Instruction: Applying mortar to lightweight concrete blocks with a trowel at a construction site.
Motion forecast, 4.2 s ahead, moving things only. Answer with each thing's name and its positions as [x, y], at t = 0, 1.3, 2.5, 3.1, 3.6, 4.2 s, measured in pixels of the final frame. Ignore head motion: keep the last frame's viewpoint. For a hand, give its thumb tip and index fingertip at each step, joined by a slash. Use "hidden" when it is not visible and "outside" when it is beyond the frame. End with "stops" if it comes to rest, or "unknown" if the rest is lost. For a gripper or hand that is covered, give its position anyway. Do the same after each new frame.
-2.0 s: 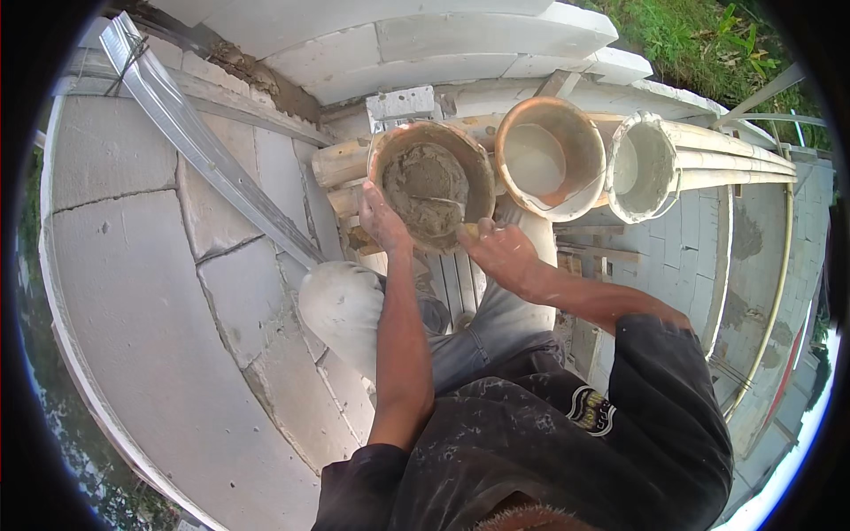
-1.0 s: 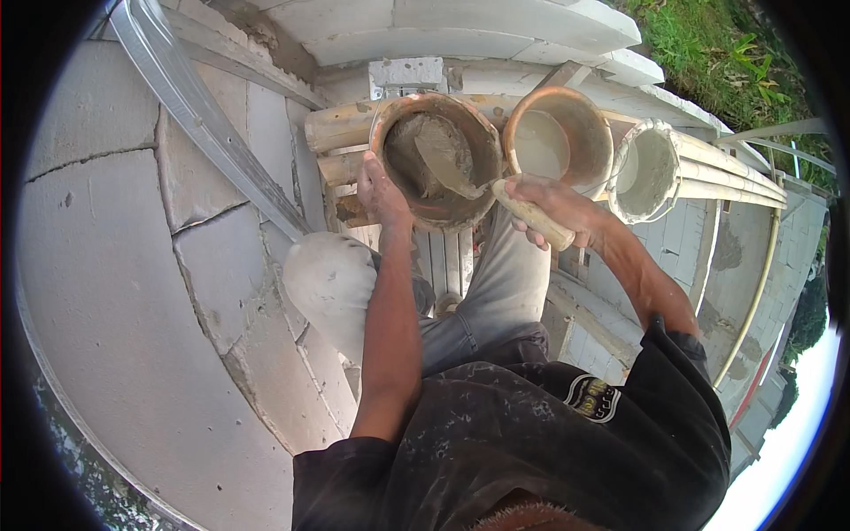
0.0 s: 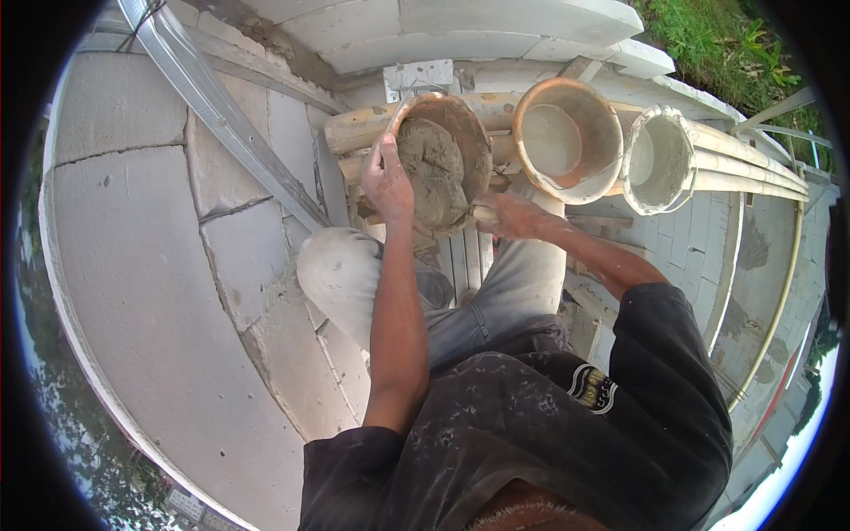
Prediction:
wooden-handled trowel: [471, 214] hidden hidden outside [491, 182] [443, 206]
orange bucket of mortar: [436, 165] [415, 160] [424, 154] [419, 158] [434, 161] [433, 161]
left hand: [384, 137]/[396, 140] [352, 160]/[365, 158] [359, 145]/[370, 140] [357, 146]/[367, 144] [378, 136]/[390, 143] [376, 140]/[384, 137]

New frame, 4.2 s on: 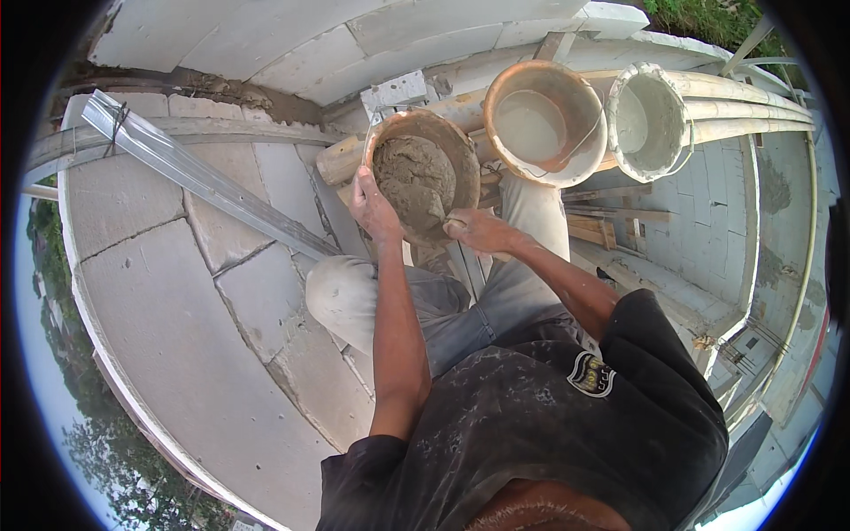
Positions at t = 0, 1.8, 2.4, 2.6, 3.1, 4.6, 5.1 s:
wooden-handled trowel: [441, 216] [468, 169] [460, 217] [445, 211] hidden [97, 69] [99, 68]
left hand: [363, 170]/[372, 163] [367, 162]/[379, 161] [353, 169]/[368, 164] [349, 184]/[366, 179] [361, 187]/[370, 177] stops
right hand: [448, 229]/[455, 232] [475, 198]/[482, 184] [467, 229]/[474, 236] [462, 223]/[455, 229] outside [125, 88]/[134, 81] [115, 95]/[142, 76]

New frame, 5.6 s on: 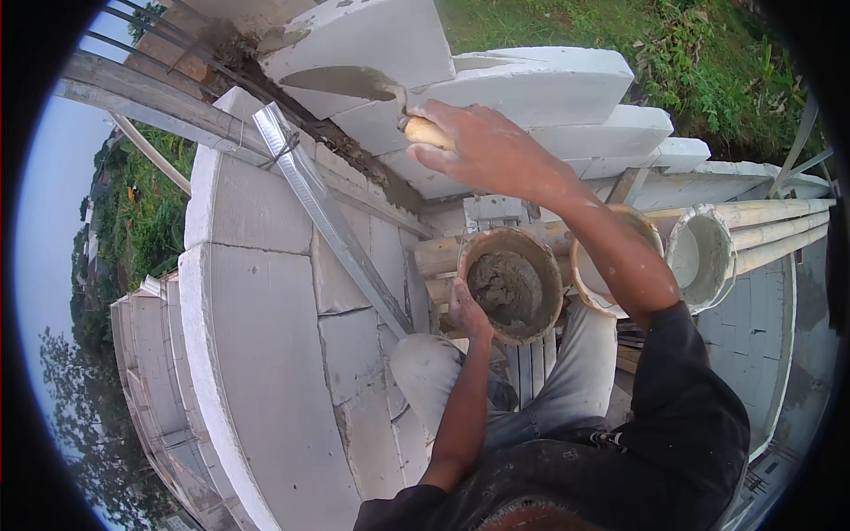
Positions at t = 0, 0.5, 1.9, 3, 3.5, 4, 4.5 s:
wooden-handled trowel: [388, 93] [560, 290] [554, 207] [534, 318] [528, 319] [495, 186] [464, 210]
orange bucket of mortar: [510, 284] [518, 285] [513, 287] [529, 290] [507, 286] [507, 287] [506, 293]
left hand: [454, 282]/[465, 279] [466, 275]/[479, 281] [444, 282]/[452, 280] [485, 276]/[491, 288] [449, 284]/[462, 282] [445, 294]/[460, 290] [449, 288]/[460, 287]
right hand: [423, 157]/[431, 130] [570, 324]/[582, 315] [480, 232]/[504, 221] [545, 332]/[548, 329] [548, 330]/[532, 334] [437, 222]/[463, 213] [462, 218]/[467, 224]

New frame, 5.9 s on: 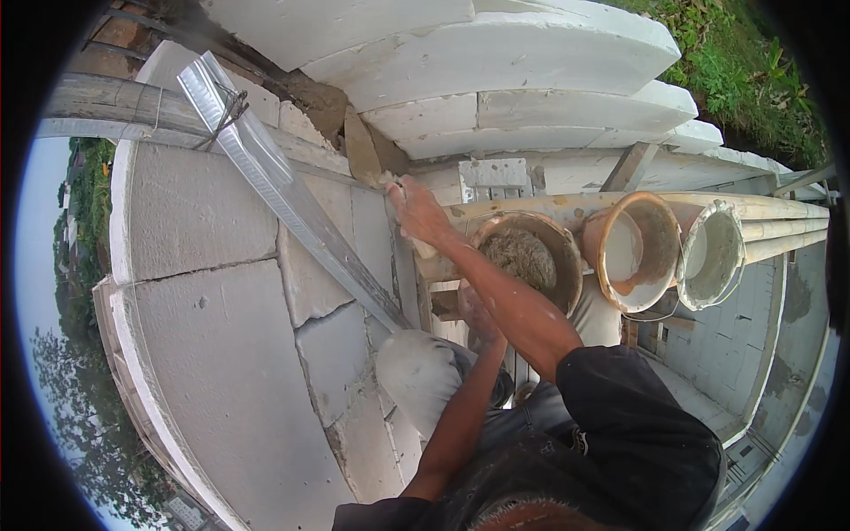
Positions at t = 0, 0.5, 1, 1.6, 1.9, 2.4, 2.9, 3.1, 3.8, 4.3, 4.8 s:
wooden-handled trowel: [379, 178] [371, 189] [373, 140] [320, 123] [336, 84] [422, 172] [358, 191] [432, 222] [543, 275] [508, 312] [517, 320]
orange bucket of mortar: [526, 265] [512, 278] [508, 274] [517, 275] [520, 274] [509, 276] [500, 280] [512, 281] [489, 300] [494, 287] [475, 273]
left hand: [462, 290]/[479, 283] [461, 284]/[469, 276] [459, 283]/[474, 281] [461, 280]/[471, 270] [457, 281]/[468, 275] [455, 281]/[463, 274] [447, 284]/[456, 278] [452, 283]/[460, 277] [482, 255]/[465, 245] [465, 247]/[454, 240] [422, 244]/[427, 240]
right hand: [388, 189]/[397, 191] [379, 180]/[382, 203] [383, 141]/[375, 154] [299, 99]/[301, 120] [298, 70]/[316, 103] [426, 165]/[424, 188] [370, 180]/[378, 203] [455, 218]/[463, 232] [558, 300]/[555, 286] [514, 332]/[515, 312] [523, 333]/[527, 333]

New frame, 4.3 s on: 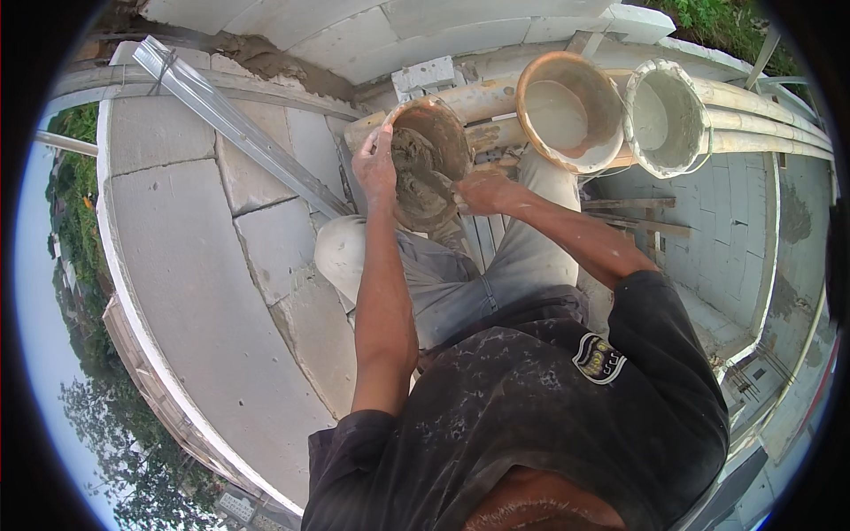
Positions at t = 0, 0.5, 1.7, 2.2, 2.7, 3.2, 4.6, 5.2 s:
wooden-handled trowel: [449, 192] [451, 192] hidden [439, 100] [441, 151] [456, 179] outside hidden
orange bucket of mortar: [422, 165] [404, 157] [405, 156] [406, 154] [419, 165] [425, 165] [402, 151] [411, 148]
left hand: [382, 130]/[378, 130] [346, 138]/[355, 137] [353, 135]/[363, 139] [353, 128]/[362, 128] [389, 125]/[387, 125] [389, 127]/[386, 127] [348, 135]/[360, 135] [357, 126]/[367, 131]
right hand: [457, 210]/[458, 193] [457, 203]/[467, 206] [150, 8]/outside [447, 145]/[459, 113] [457, 181]/[459, 166] [466, 189]/[474, 179] outside unknown

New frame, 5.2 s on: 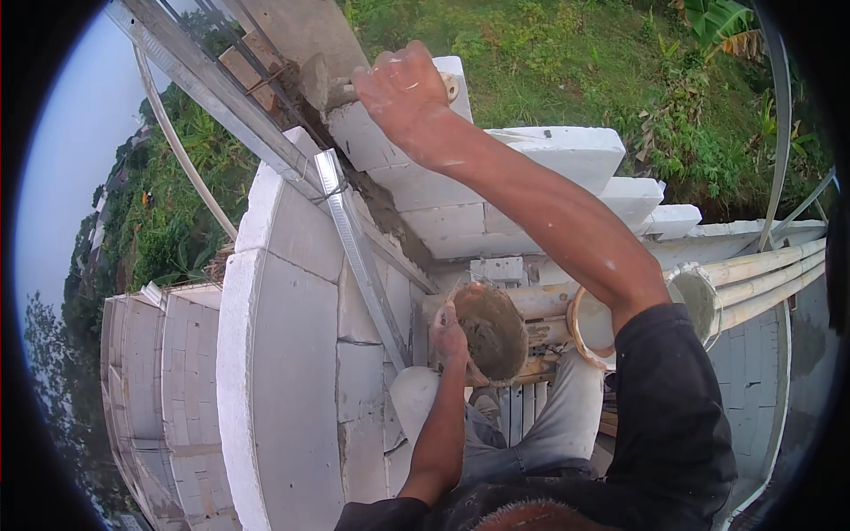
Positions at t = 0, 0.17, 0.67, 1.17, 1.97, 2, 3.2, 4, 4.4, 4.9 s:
wooden-handled trowel: [343, 90] [337, 84] [326, 107] [330, 106] [332, 150] [329, 147] [384, 168] [556, 337] [520, 351] [513, 366]
orange bucket of mortar: [485, 333] [486, 336] [486, 333] [489, 334] [488, 335] [486, 335] [484, 336] [508, 336] stops
left hand: [449, 303]/[453, 308] [452, 303]/[454, 307] [454, 302]/[455, 306] [456, 301]/[460, 305] [455, 303]/[460, 308] [455, 302]/[460, 308] [456, 306]/[455, 304] [483, 310]/[478, 304] [480, 310]/[480, 305] [486, 313]/[484, 308]
right hand: [387, 104]/[377, 93] [377, 100]/[368, 89] [363, 125]/[354, 108] [357, 143]/[339, 103] [369, 175]/[353, 152] [370, 173]/[354, 149] [430, 188]/[416, 170] [551, 360]/[558, 345] [535, 374]/[533, 356] [524, 385]/[524, 374]

